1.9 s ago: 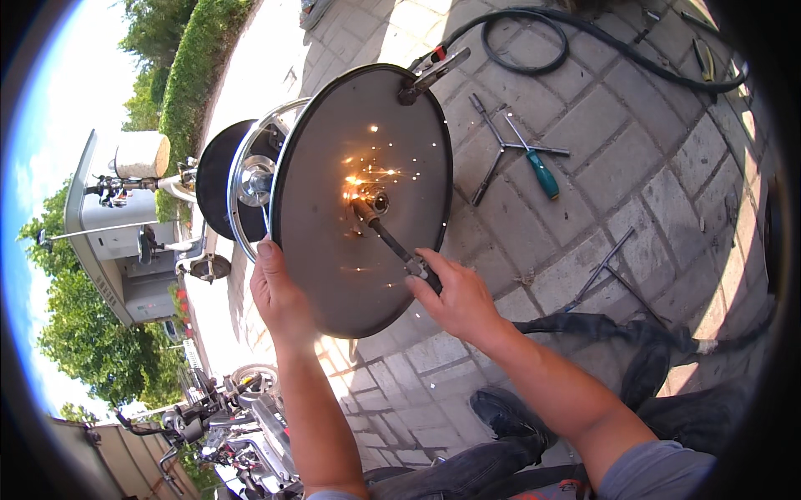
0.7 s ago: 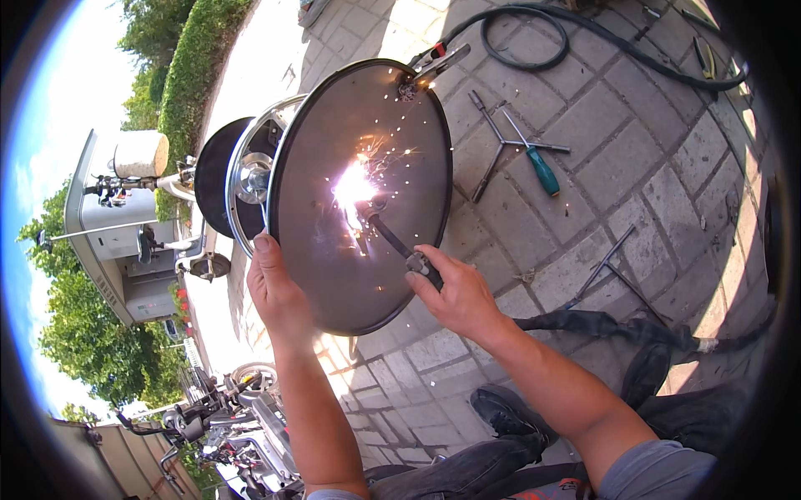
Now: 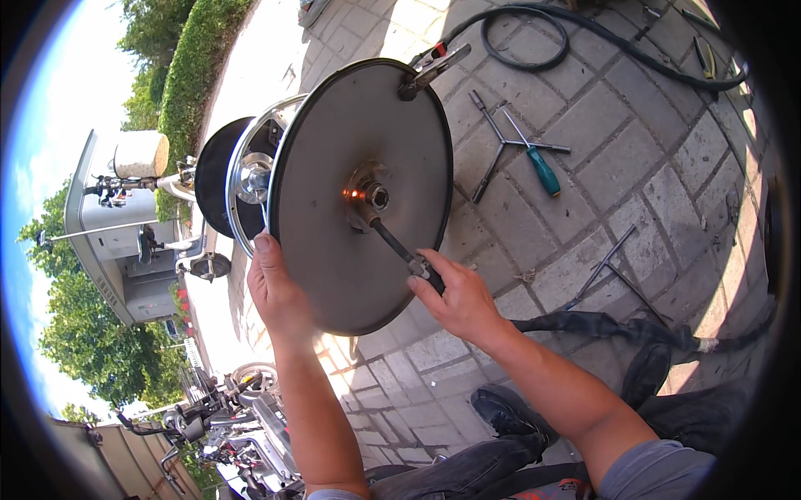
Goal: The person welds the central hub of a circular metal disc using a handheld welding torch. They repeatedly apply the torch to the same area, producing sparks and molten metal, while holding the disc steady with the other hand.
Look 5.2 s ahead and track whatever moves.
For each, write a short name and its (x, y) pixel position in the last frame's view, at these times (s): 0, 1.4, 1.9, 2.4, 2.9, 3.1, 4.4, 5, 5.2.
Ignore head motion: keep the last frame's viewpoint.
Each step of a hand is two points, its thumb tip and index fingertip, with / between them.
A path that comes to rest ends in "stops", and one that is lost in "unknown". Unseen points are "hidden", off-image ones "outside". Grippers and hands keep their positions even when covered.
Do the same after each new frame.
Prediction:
left hand: (256, 237)/(293, 228) (256, 235)/(294, 223) (255, 235)/(295, 225) (255, 235)/(295, 222) (252, 230)/(294, 222) (252, 224)/(295, 220) (250, 206)/(296, 210) (249, 204)/(296, 209) (249, 200)/(295, 203)

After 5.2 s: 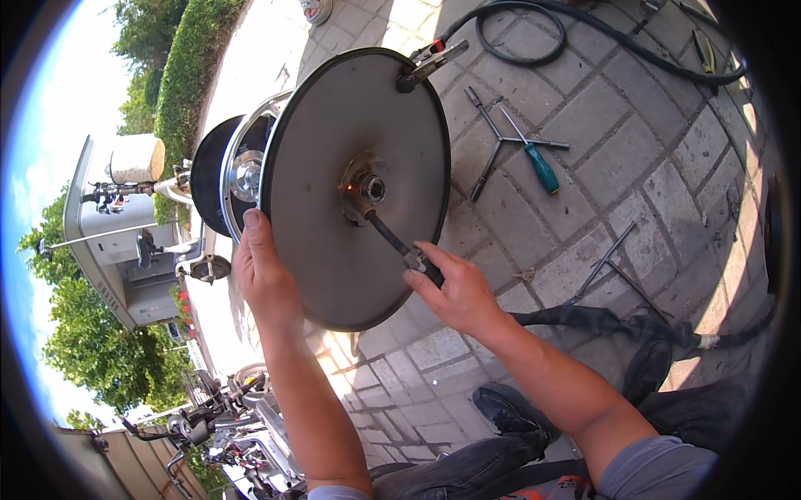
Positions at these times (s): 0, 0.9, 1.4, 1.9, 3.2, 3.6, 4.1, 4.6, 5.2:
black welding torch: (409, 255) (412, 261) (408, 251) (409, 251) (410, 248) (411, 252) (411, 245) (410, 239) (413, 245)
left hand: (242, 210)/(288, 209) (245, 197)/(290, 195) (245, 189)/(290, 189) (245, 191)/(291, 190) (244, 186)/(290, 188) (245, 182)/(291, 184) (246, 176)/(291, 177) (248, 168)/(291, 171) (248, 169)/(291, 170)

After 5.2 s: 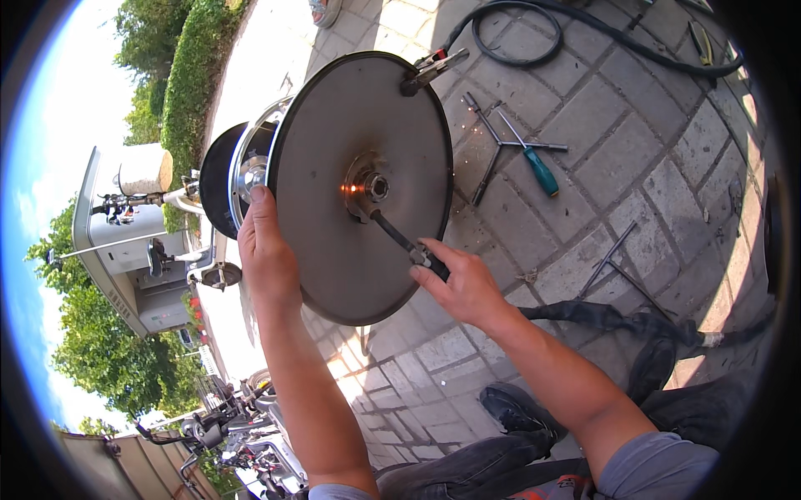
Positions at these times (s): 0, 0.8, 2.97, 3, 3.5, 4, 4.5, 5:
left hand: (254, 186)/(295, 185) (254, 184)/(295, 184) (254, 180)/(286, 177) (254, 179)/(286, 177) (255, 170)/(290, 173) stops

